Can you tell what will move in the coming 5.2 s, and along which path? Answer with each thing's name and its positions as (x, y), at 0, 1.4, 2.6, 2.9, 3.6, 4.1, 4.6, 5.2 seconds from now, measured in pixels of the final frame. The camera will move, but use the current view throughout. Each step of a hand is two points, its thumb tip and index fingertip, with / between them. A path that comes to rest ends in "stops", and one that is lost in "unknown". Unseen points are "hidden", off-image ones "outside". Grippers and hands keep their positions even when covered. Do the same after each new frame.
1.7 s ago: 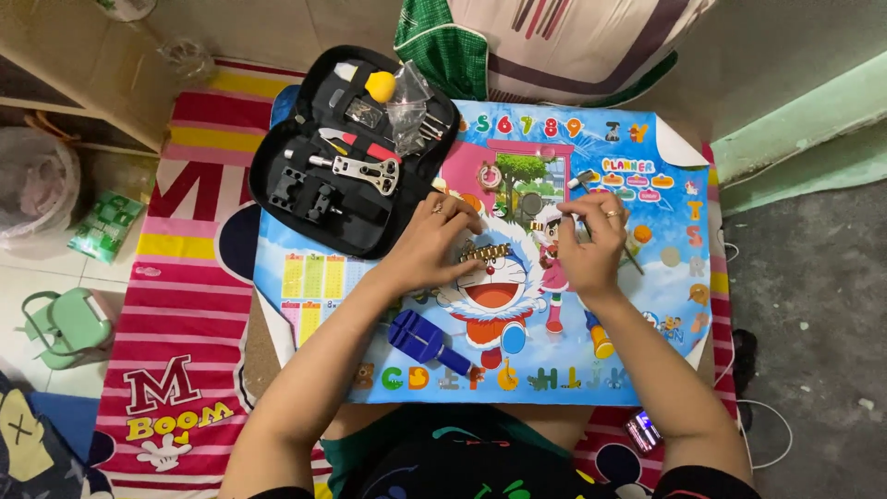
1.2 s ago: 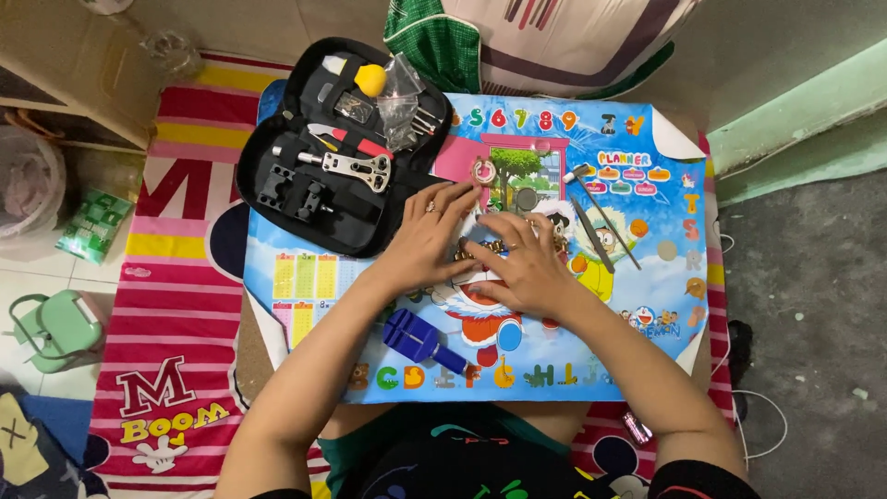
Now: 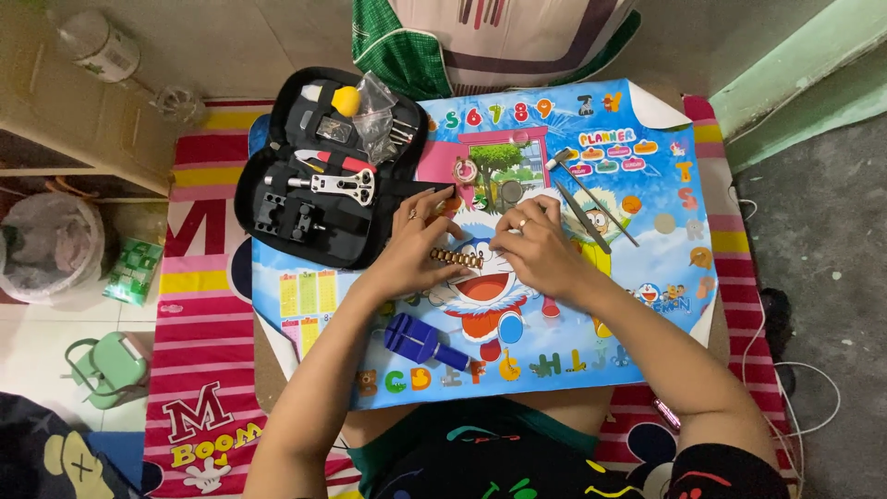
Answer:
gold metal watch band: (456, 258) (453, 249) (436, 214) (433, 216) (435, 214) stops
round metal watch case back: (511, 191) (511, 191) (496, 215) (492, 221) (484, 235) stops
left hand: (471, 273)/(459, 239) (462, 259)/(455, 245) (431, 210)/(422, 210) (430, 210)/(420, 213) (439, 224)/(425, 217) (442, 224)/(437, 217) (453, 231)/(450, 213) (444, 223)/(447, 210)
right hand: (503, 241)/(497, 251) (580, 167)/(570, 174) (521, 202)/(521, 194) (508, 207)/(506, 201) (578, 167)/(583, 166) (551, 196)/(559, 197) (562, 192)/(562, 186) (535, 212)/(517, 193)

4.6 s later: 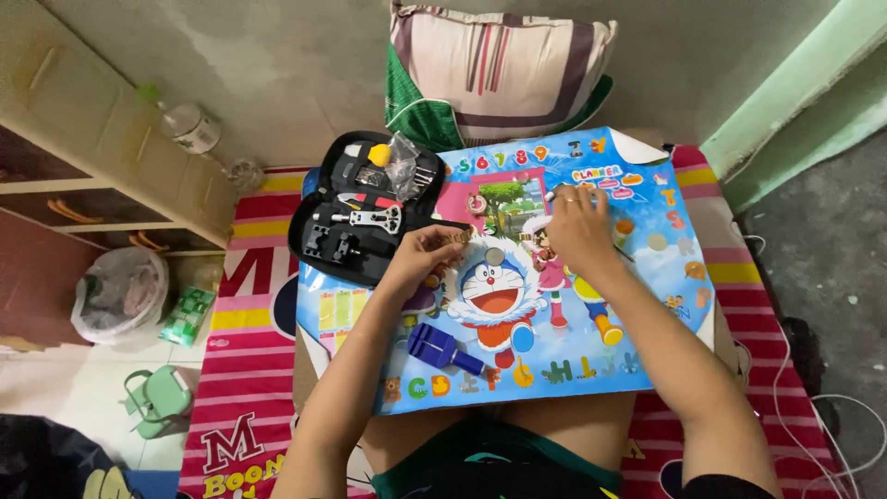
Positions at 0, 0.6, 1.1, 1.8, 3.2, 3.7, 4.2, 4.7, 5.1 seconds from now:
gold metal watch band: (456, 238) (456, 237) (457, 235) (490, 239) (496, 203) (498, 210) (498, 210) (501, 206) (495, 219)
thin metal pin punch: hidden hidden hidden (519, 238) (520, 211) (526, 215) (520, 210) stops
left hand: (465, 246)/(463, 233) (458, 241)/(460, 232) (454, 236)/(458, 229) (491, 236)/(496, 235) (492, 205)/(497, 203) (497, 204)/(501, 206) (497, 208)/(500, 210) (502, 212)/(503, 208) (509, 224)/(506, 214)
right hand: (557, 214)/(557, 209) (534, 228)/(517, 212) (486, 254)/(485, 259) (511, 236)/(510, 234) (522, 215)/(517, 205) (517, 215)/(516, 208) (517, 215)/(514, 205) (525, 214)/(515, 209) (532, 212)/(518, 205)

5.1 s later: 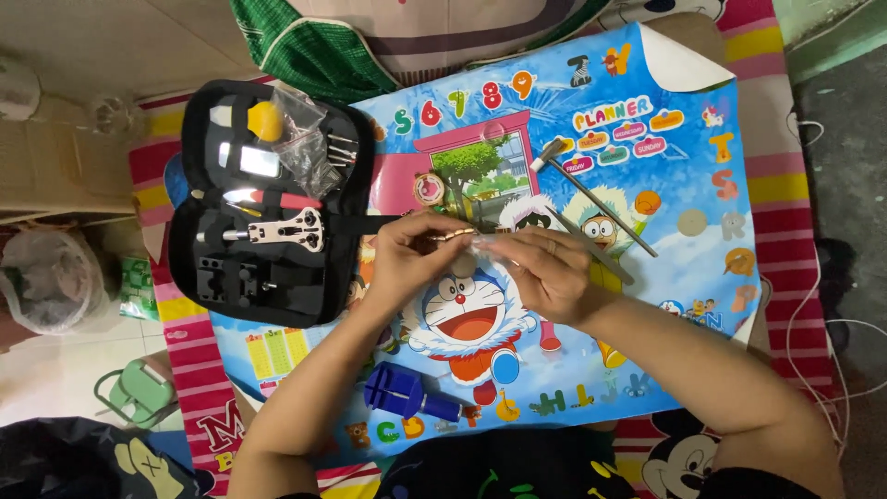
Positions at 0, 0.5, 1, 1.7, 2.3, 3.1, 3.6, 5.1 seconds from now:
gold metal watch band: (455, 234) (451, 245) (450, 245) (450, 242) (451, 243) (453, 247) (454, 245) (448, 264)
left hand: (476, 239)/(470, 224) (479, 246)/(478, 233) (474, 242)/(475, 231) (478, 245)/(479, 234) (474, 243)/(475, 232) (472, 247)/(473, 237) (474, 247)/(474, 238) (472, 266)/(466, 257)
right hand: (507, 252)/(484, 245) (498, 243)/(481, 238) (496, 243)/(481, 238) (484, 237)/(473, 237) (480, 245)/(467, 242) (472, 251)/(464, 252) (481, 240)/(470, 242) (456, 386)/(468, 384)

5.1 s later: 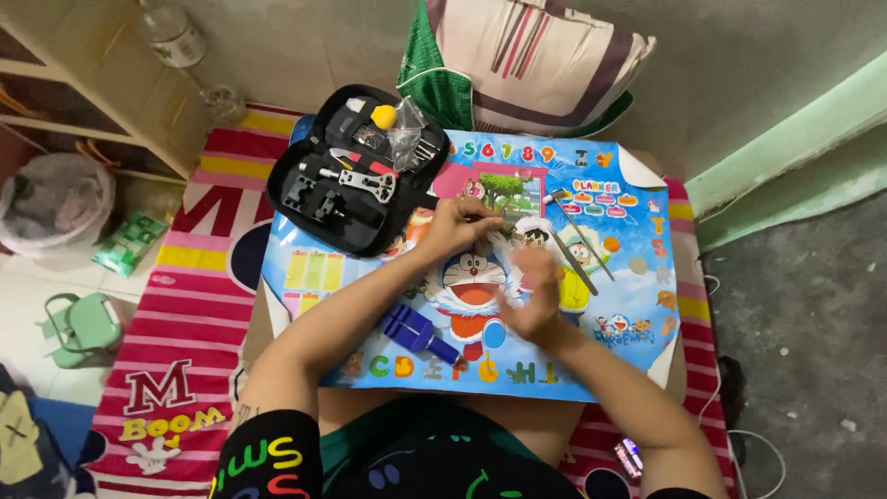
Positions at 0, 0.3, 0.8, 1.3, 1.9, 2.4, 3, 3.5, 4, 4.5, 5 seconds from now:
gold metal watch band: (489, 222) (478, 200) (482, 202) (478, 217) (481, 217) hidden hidden hidden hidden hidden hidden
blue link pin remover: (419, 333) (415, 309) (487, 247) stops
left hand: (505, 226)/(503, 219) (488, 200)/(486, 199) (494, 199)/(491, 194) (493, 214)/(492, 210) (494, 216)/(490, 216) (501, 225)/(500, 220) (500, 222)/(501, 215) stops
right hand: (488, 277)/(505, 261) (422, 341)/(409, 315) (466, 264)/(479, 237) (476, 248)/(484, 234) (508, 219)/(502, 213) (551, 206)/(558, 189) (650, 461)/(671, 456) (650, 445)/(685, 451) (644, 449)/(684, 453) (634, 457)/(684, 453) (668, 442)/(682, 463)

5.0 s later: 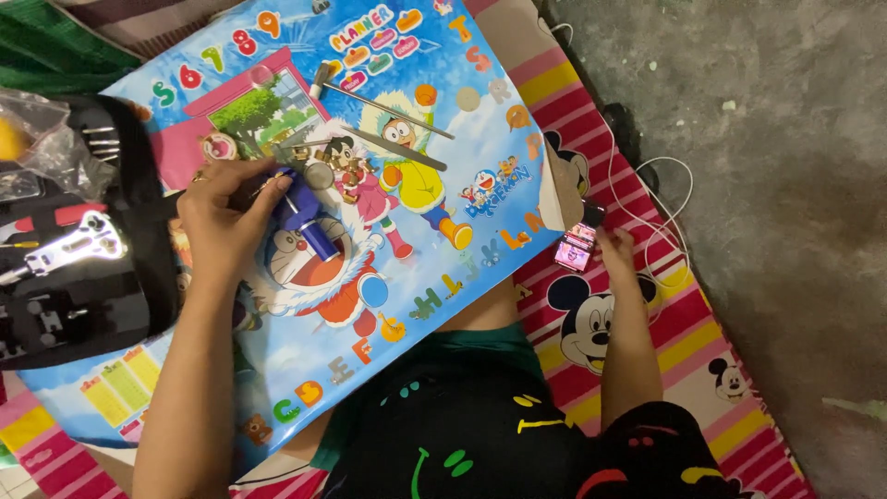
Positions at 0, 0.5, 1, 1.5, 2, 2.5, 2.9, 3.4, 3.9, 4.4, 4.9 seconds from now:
small watchmaker hammer: (384, 109) (384, 109) (384, 109) (384, 109) (384, 109) (352, 97) (359, 96) (375, 109) (356, 96) stops
left hand: (288, 180)/(272, 161) (220, 173)/(239, 180) (264, 199)/(253, 176) (249, 178)/(249, 171) (255, 184)/(249, 177) (239, 173)/(248, 178) (233, 171)/(246, 174) (235, 178)/(246, 182) (389, 303)/(372, 243) outside outside
right hand: (598, 224)/(617, 228) (656, 126)/(668, 119) (276, 153)/(260, 157) (265, 211)/(256, 224) (260, 210)/(256, 221) (300, 108)/(297, 112) (317, 84)/(341, 93) (358, 123)/(358, 123) (333, 147)/(338, 148) stops

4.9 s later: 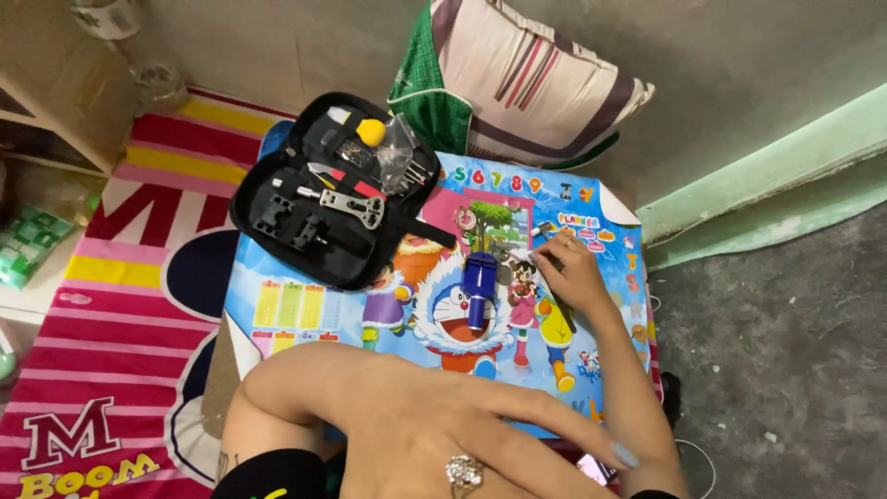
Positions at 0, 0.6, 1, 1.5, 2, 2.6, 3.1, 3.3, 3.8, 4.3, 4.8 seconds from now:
small watchmaker hammer: (552, 240) (551, 239) hidden hidden hidden hidden hidden hidden hidden (561, 217) (577, 242)
striped pillow: (534, 86) (534, 86) (534, 86) (534, 86) (538, 59) (697, 6) (542, 27) (557, 34) (572, 64) stops
green floral cloth: (427, 108) (427, 108) (427, 108) (427, 108) (427, 108) (546, 39) (456, 113) stops
left hand: outside (475, 470)/(542, 434) outside/(598, 464) (510, 164)/(499, 109) (498, 92)/(512, 53) outside (564, 113)/outside (556, 123)/(605, 22) (546, 234)/(552, 193) (491, 251)/(492, 220) (479, 245)/(491, 222)
right hand: (534, 256)/(536, 257) (537, 255)/(537, 256) (539, 253)/(541, 254) (530, 251)/(539, 248) (529, 238)/(538, 247) (533, 234)/(532, 246) (540, 236)/(539, 248) (543, 233)/(544, 248) (535, 227)/(540, 242) (534, 230)/(536, 237) (514, 250)/(512, 244)

